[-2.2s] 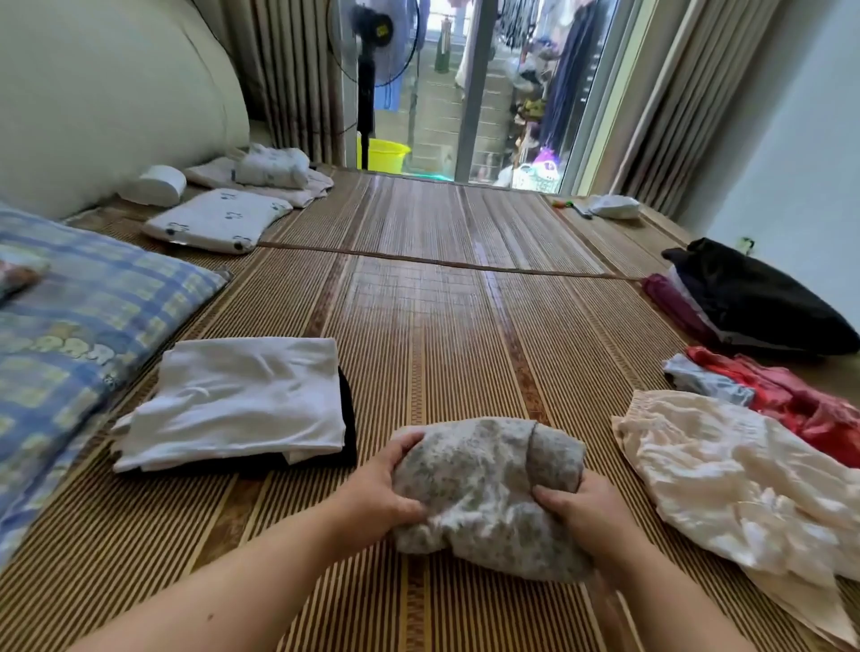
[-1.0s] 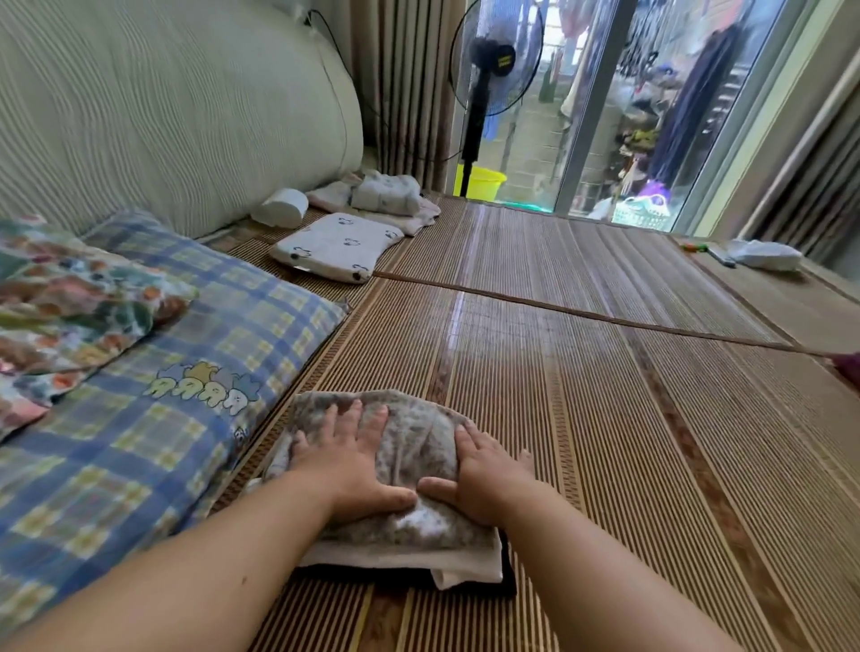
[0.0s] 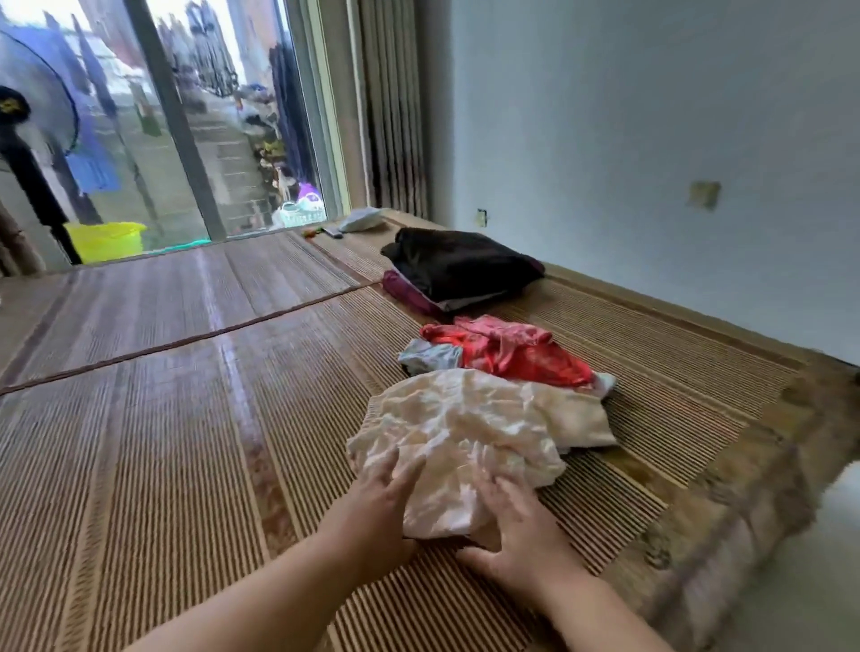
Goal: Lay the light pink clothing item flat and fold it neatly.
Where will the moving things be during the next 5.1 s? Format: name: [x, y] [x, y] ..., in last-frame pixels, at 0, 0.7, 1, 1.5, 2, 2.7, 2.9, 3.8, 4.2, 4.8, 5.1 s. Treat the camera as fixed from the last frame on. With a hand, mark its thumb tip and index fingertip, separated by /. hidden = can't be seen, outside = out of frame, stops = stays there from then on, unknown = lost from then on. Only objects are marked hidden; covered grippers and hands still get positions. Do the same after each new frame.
light pink shorts: [454, 444] [379, 590] outside outside outside hidden hidden outside outside outside outside
left hand: [418, 533]/[422, 448] outside outside/[157, 596] outside outside outside unknown
right hand: [456, 541]/[473, 462] [350, 629]/[350, 613] [206, 479]/[208, 468] [247, 576]/[266, 539] outside outside outside outside [54, 544]/[96, 510] [142, 531]/[115, 537] outside

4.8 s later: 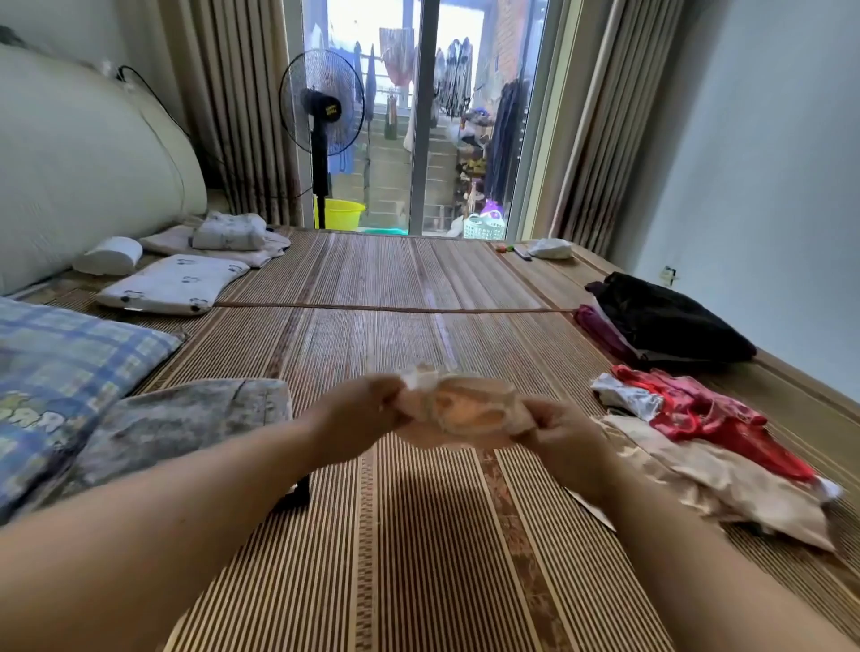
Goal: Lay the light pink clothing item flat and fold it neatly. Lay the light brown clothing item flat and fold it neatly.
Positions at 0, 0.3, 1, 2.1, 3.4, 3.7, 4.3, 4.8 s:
light pink shorts: [461, 410] [426, 528] [417, 494] [331, 425] [212, 418] stops
light brown shaping shorts: [705, 481] [705, 481] [705, 481] [705, 481] [705, 481] [705, 481] outside [810, 483]
left hand: [410, 412]/[404, 416] [390, 599]/[400, 587] [425, 489]/[411, 437] [289, 431]/[290, 382] [412, 481]/[412, 420] [577, 543]/[582, 485] [658, 544]/[653, 518] [529, 397]/[521, 405]
right hand: [505, 427]/[488, 423] [489, 591]/[476, 596] [429, 466]/[427, 436] [361, 394]/[350, 362] [462, 467]/[480, 412] [637, 548]/[661, 492] [663, 531]/[687, 529] [704, 415]/[683, 414]

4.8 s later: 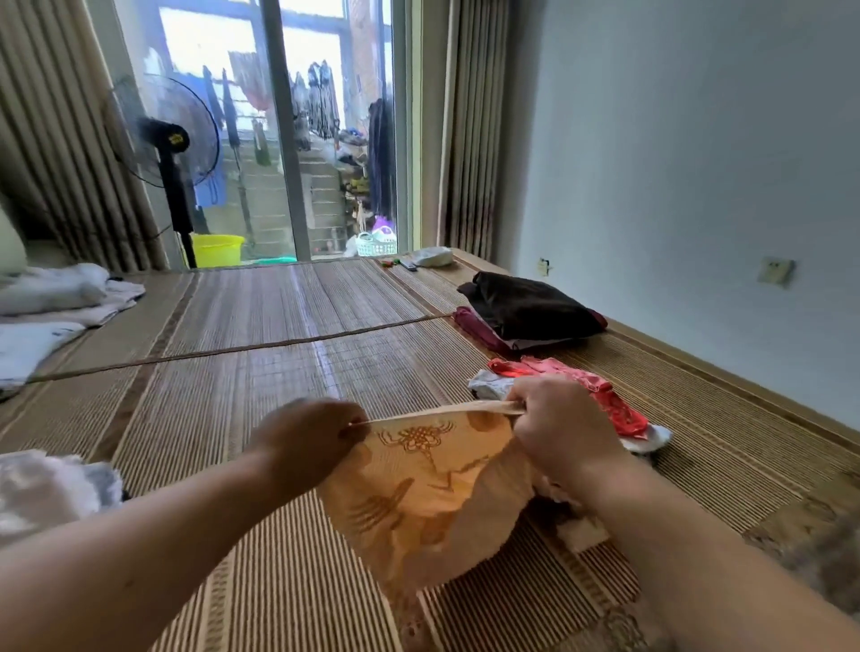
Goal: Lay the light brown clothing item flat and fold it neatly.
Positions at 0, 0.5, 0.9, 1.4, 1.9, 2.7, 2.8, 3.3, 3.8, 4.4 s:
light brown shaping shorts: [437, 491] [322, 457] [255, 412] [221, 383] [261, 368] [274, 393] [276, 399] [270, 416] [313, 350] [295, 352]
left hand: [366, 420]/[363, 429] [51, 346]/[33, 379] outside outside outside outside/[30, 238] [72, 175]/[102, 219] [49, 123]/[119, 190] [20, 91]/[85, 110] [45, 42]/[84, 84]
right hand: [519, 402]/[505, 405] [420, 303]/[400, 307] [362, 199]/[327, 186] [341, 118]/[293, 105] [322, 83]/[321, 108] [295, 216]/[306, 225] [241, 220]/[240, 225] [166, 204]/[112, 190] [252, 45]/[209, 17] [256, 29]/[249, 35]

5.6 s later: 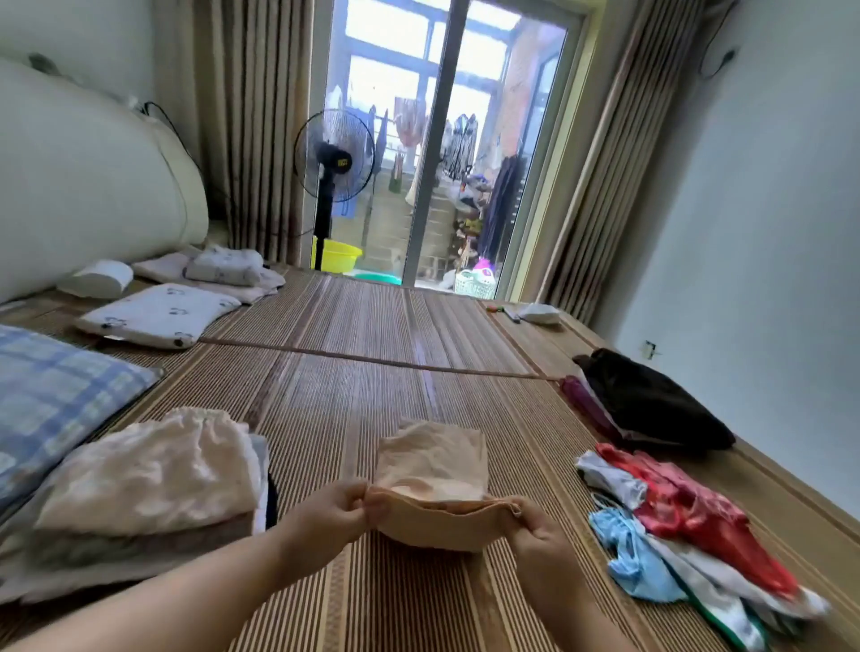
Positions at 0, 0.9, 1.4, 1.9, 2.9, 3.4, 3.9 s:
light brown shaping shorts: [434, 487] [418, 605] [417, 598] [418, 614] [411, 590] [403, 573] [168, 439]
left hand: [390, 503]/[390, 520] [379, 564]/[369, 570] outside/[387, 651] [353, 599]/[372, 620] [382, 567]/[359, 525] [348, 567]/[371, 517] [109, 436]/[134, 377]
right hand: [495, 516]/[475, 517] [471, 589]/[472, 583] outside [486, 621]/[473, 633] [457, 557]/[465, 515] [455, 540]/[442, 508] [239, 430]/[230, 387]

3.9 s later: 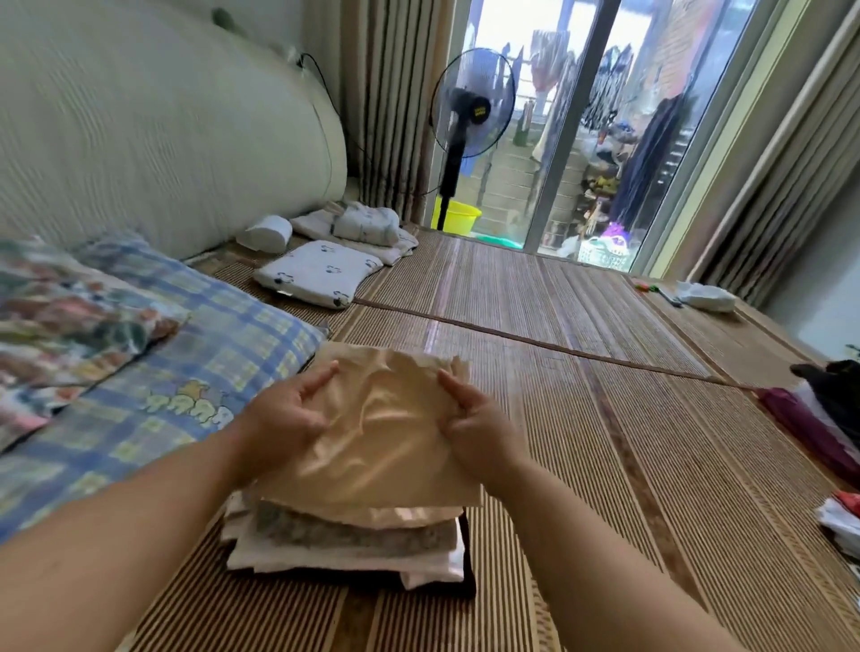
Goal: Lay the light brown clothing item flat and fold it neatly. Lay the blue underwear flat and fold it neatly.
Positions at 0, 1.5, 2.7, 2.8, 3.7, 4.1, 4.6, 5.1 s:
light brown shaping shorts: [380, 430] hidden [374, 472] stops
pile of red, white and grey clothes: [844, 522] [844, 522] [659, 583] [629, 595] [726, 647] stops
left hand: [326, 418]/[343, 355] outside outside outside outside [537, 621]/outside outside outside
right hand: [445, 428]/[431, 375] outside outside outside outside outside outside outside

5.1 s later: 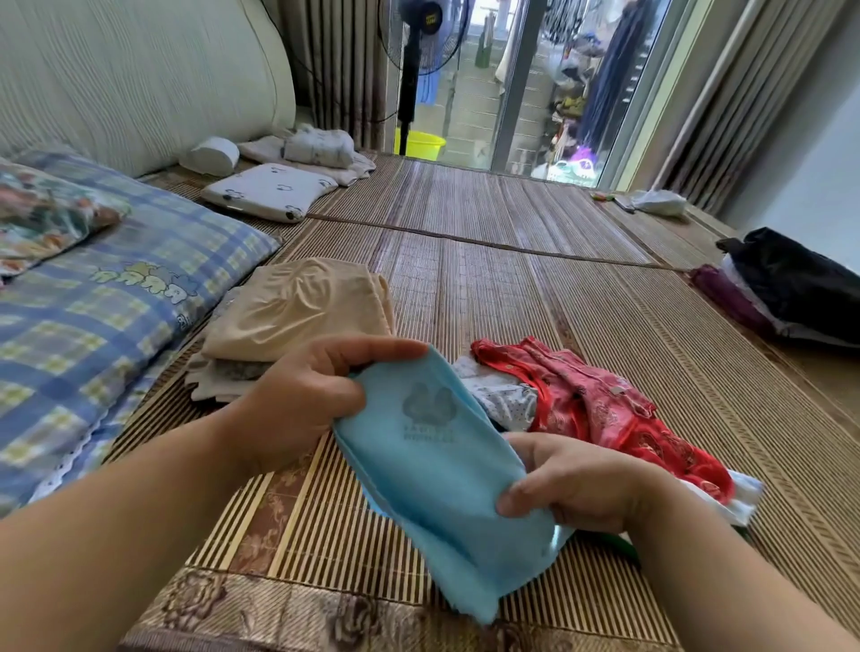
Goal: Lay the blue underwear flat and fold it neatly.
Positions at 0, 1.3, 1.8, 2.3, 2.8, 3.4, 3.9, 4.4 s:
blue underwear: [450, 477] [430, 469] [483, 468] [482, 485] [471, 470] [495, 503] [477, 298] [477, 452]
left hand: [358, 413]/[430, 356] [395, 379]/[382, 388] [319, 348]/[339, 349] [321, 331]/[350, 346] [286, 286]/[310, 301] [319, 343]/[331, 366] [294, 62]/[298, 82] [212, 350]/[218, 348]
right hand: [499, 510]/[454, 479] [518, 483]/[529, 476] [644, 412]/[625, 381] [661, 385]/[615, 394] [639, 425]/[630, 401] [640, 410]/[646, 393] [741, 163]/[748, 166] [751, 435]/[781, 443]

